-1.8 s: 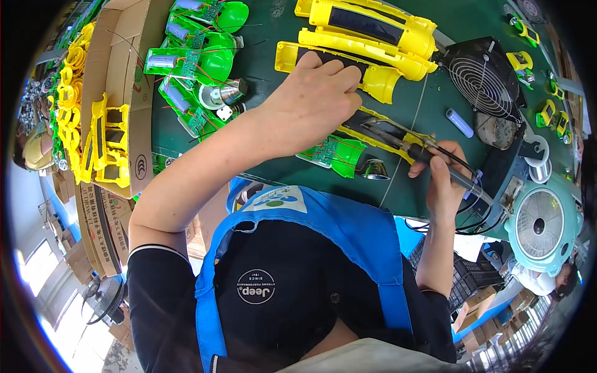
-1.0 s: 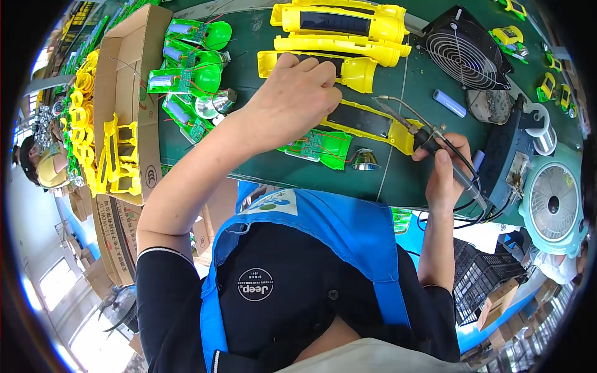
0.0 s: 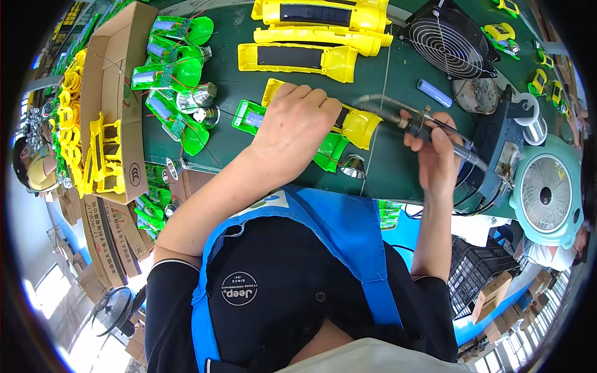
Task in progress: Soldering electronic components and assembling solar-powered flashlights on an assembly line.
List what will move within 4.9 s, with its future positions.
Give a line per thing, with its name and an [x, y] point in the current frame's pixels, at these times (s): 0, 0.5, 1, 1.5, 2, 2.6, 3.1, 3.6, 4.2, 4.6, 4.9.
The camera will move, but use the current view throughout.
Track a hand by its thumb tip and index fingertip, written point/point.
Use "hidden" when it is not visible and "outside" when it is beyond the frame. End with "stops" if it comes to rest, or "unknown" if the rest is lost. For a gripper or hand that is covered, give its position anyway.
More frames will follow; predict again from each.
soldering iron: [429, 133] [414, 134] [430, 149] [387, 150] [416, 128] [393, 154] [389, 158] [411, 151] [389, 87] [428, 106] [375, 116]
yellow solar-panel shell: [338, 116] [342, 116] [346, 121] [345, 119] [320, 107] [320, 107] [320, 107] [320, 107] [319, 131] [206, 33] outside
green flashlight body with circuit board: [257, 119] [257, 119] [257, 119] [257, 119] [257, 119] [257, 119] [257, 119] [257, 119] [313, 152] [267, 46] outside
left hand: [324, 119]/[326, 116] [327, 117]/[326, 115] [329, 117]/[326, 116] [329, 119]/[327, 117] [238, 125]/[243, 105] [291, 143]/[293, 143] [291, 141]/[291, 142] [292, 141]/[292, 142] [288, 127]/[295, 103] [227, 86]/[199, 49] outside
right hand: [434, 130]/[424, 121] [410, 127]/[409, 122] [433, 148]/[432, 140] [371, 161]/[386, 141] [425, 144]/[427, 124] [394, 148]/[390, 138] [382, 154]/[384, 144] [417, 150]/[413, 135] [370, 90]/[379, 73] [410, 132]/[423, 111] [361, 126]/[372, 109]

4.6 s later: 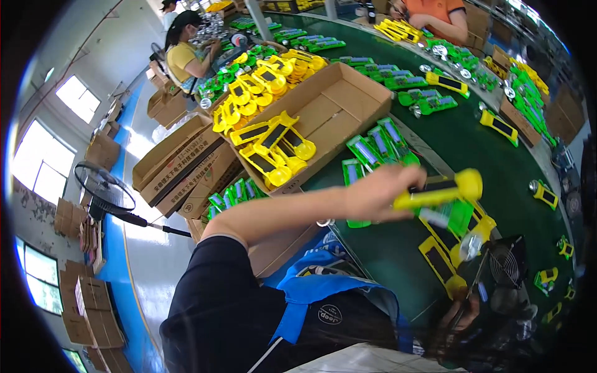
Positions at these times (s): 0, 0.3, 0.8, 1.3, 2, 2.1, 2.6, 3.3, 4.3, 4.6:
soldering iron: [474, 291] [447, 282] [449, 292] [453, 269] [452, 321] [450, 318] [441, 311] [438, 311] [474, 295] [472, 281]
yellow solar-panel shell: [438, 190] [476, 145] [484, 153] [484, 153] hidden hidden hidden hidden hidden hidden
green flashlight body with circuit board: [443, 214] [477, 154] [476, 164] [476, 164] hidden hidden hidden hidden hidden hidden
green flashlight body with circuit board: hidden [417, 94] [410, 95] [431, 195] [426, 263] [429, 266] [429, 266] [429, 266] [430, 267] [421, 265]
left hand: [411, 215]/[421, 187] [462, 163]/[464, 138] [431, 113]/[431, 96] [405, 211]/[431, 208] [407, 266]/[419, 262] [414, 270]/[423, 267] [419, 261]/[424, 259] [418, 260]/[424, 258] [419, 260]/[423, 257] [410, 259]/[416, 255]
right hand: [455, 301]/[469, 292] [436, 282]/[448, 277] [439, 289]/[449, 284] [447, 265]/[454, 259] [457, 325]/[459, 317] [456, 321]/[455, 314] [447, 309]/[448, 307] [441, 308]/[443, 307] [472, 301]/[481, 295] [466, 285]/[478, 279]

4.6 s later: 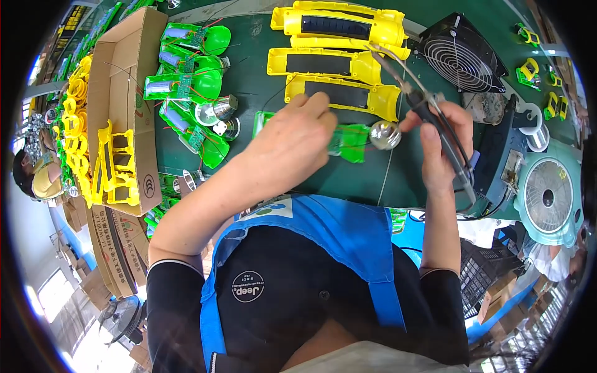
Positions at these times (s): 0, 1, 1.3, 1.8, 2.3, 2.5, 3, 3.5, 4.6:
soldering iron: [429, 118] [407, 134] [405, 132] [404, 133] [428, 141] [420, 140] [424, 140] [426, 139] [425, 148]
yellow solar-panel shell: [341, 95] [341, 95] [341, 95] [341, 95] [341, 95] [341, 95] [341, 95] [341, 95] [358, 133]
green flashlight body with circuit board: [333, 140] [295, 149] stops
left hand: [315, 141]/[316, 132] [313, 110]/[310, 109] [314, 110]/[310, 110] [316, 109]/[310, 110] [313, 108]/[310, 109] [312, 108]/[309, 110] [309, 108]/[310, 108] [313, 117]/[315, 113] [341, 128]/[340, 127]
right hand: [422, 129]/[436, 111] [409, 125]/[406, 118] [398, 124]/[397, 118] [395, 125]/[395, 119] [434, 138]/[429, 127] [427, 141]/[424, 130] [432, 142]/[428, 129] [434, 139]/[430, 126] [424, 140]/[420, 134]

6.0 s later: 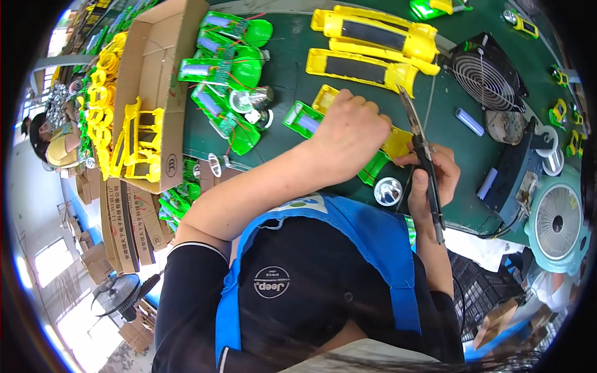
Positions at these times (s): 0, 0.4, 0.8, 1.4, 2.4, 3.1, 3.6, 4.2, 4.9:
soldering iron: [424, 160] [444, 158] [453, 173] [436, 179] [428, 183] [453, 135] [431, 99] [437, 141] [433, 153]
yellow solar-panel shell: [387, 136] [366, 124] [366, 124] [366, 124] [366, 124] [374, 132] [371, 126] [317, 109] outside
green flashlight body with circuit board: [310, 124] [310, 124] [310, 124] [310, 124] [310, 124] [310, 124] [310, 124] [335, 135] [422, 3]
left hand: [370, 133]/[372, 130] [351, 99]/[346, 97] [298, 83]/[296, 66] [338, 157]/[340, 155] unknown
right hand: [412, 172]/[431, 151] [439, 176]/[450, 156] [455, 189]/[462, 168] [444, 172]/[437, 165] [425, 178]/[426, 168] [443, 149]/[462, 132] [415, 89]/[430, 73] [422, 136]/[440, 129] [416, 150]/[434, 137]

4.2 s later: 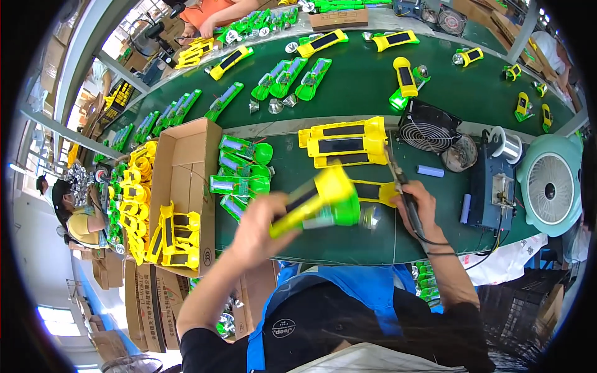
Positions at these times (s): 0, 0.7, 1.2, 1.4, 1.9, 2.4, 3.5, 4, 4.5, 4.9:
soldering iron: [406, 196] [404, 205] [385, 175] [406, 172] [419, 223] [414, 226] [424, 219] [417, 195] [402, 182] [397, 197]
yellow solar-panel shell: [310, 199] [362, 88] stops
green flashlight body with circuit board: [326, 214] [365, 101] stops
yellow solar-panel shell: [369, 191] [369, 191] [369, 191] [369, 191] [369, 191] [369, 191] [369, 191] [369, 191] [350, 176] [358, 190]
green flashlight body with circuit board: [313, 78] [321, 71] [309, 217] [340, 210] [361, 204] [361, 204] [361, 204] [357, 210] [325, 219] [325, 219]
left hand: [297, 227]/[288, 203] [321, 86]/[316, 64] [323, 222]/[310, 186] [346, 227]/[332, 195] [354, 196]/[355, 187] [350, 213]/[351, 209] [351, 209]/[350, 207] [344, 215]/[344, 210] [370, 201]/[371, 196] [327, 192]/[327, 191]
right hand: [395, 197]/[404, 186] [391, 209]/[400, 194] [378, 182]/[381, 167] [400, 179]/[405, 160] [425, 222]/[423, 215] [415, 221]/[416, 217] [422, 217]/[424, 208] [421, 203]/[426, 188] [395, 192]/[399, 174] [390, 200]/[395, 186]

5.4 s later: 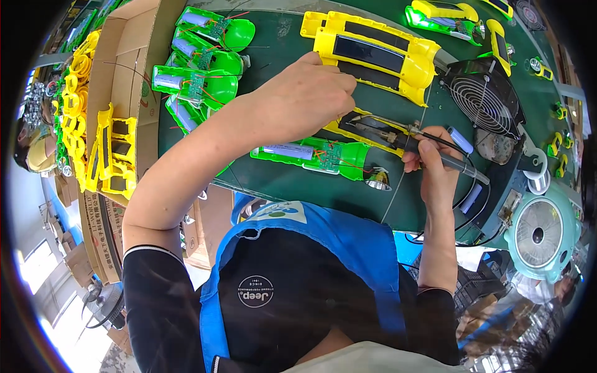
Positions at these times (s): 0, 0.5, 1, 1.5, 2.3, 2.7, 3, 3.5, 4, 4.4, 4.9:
soldering iron: [422, 149] [417, 151] [432, 158] [447, 178] [449, 137] [430, 156] [442, 171] [435, 166] [457, 177] [411, 174] [423, 167]
yellow solar-panel shell: [371, 131] [371, 131] [371, 131] [371, 131] [376, 128] [365, 143] [368, 144] [375, 147] [376, 147] [377, 146] [359, 131]
left hand: [332, 115]/[334, 113] [332, 112]/[333, 113] [332, 111]/[335, 112] [331, 110]/[332, 110] [332, 153]/[342, 148] [354, 148]/[363, 144] [356, 145]/[358, 143] [350, 145]/[355, 146] [351, 143]/[355, 145] [353, 143]/[354, 144] [258, 134]/[275, 118]
right hand: [421, 140]/[417, 136] [411, 142]/[410, 137] [433, 153]/[432, 144] [456, 180]/[452, 166] [462, 151]/[456, 131] [444, 165]/[436, 147] [449, 165]/[442, 157] [432, 162]/[432, 154] [462, 187]/[461, 169] [399, 181]/[418, 166] [414, 186]/[431, 166]

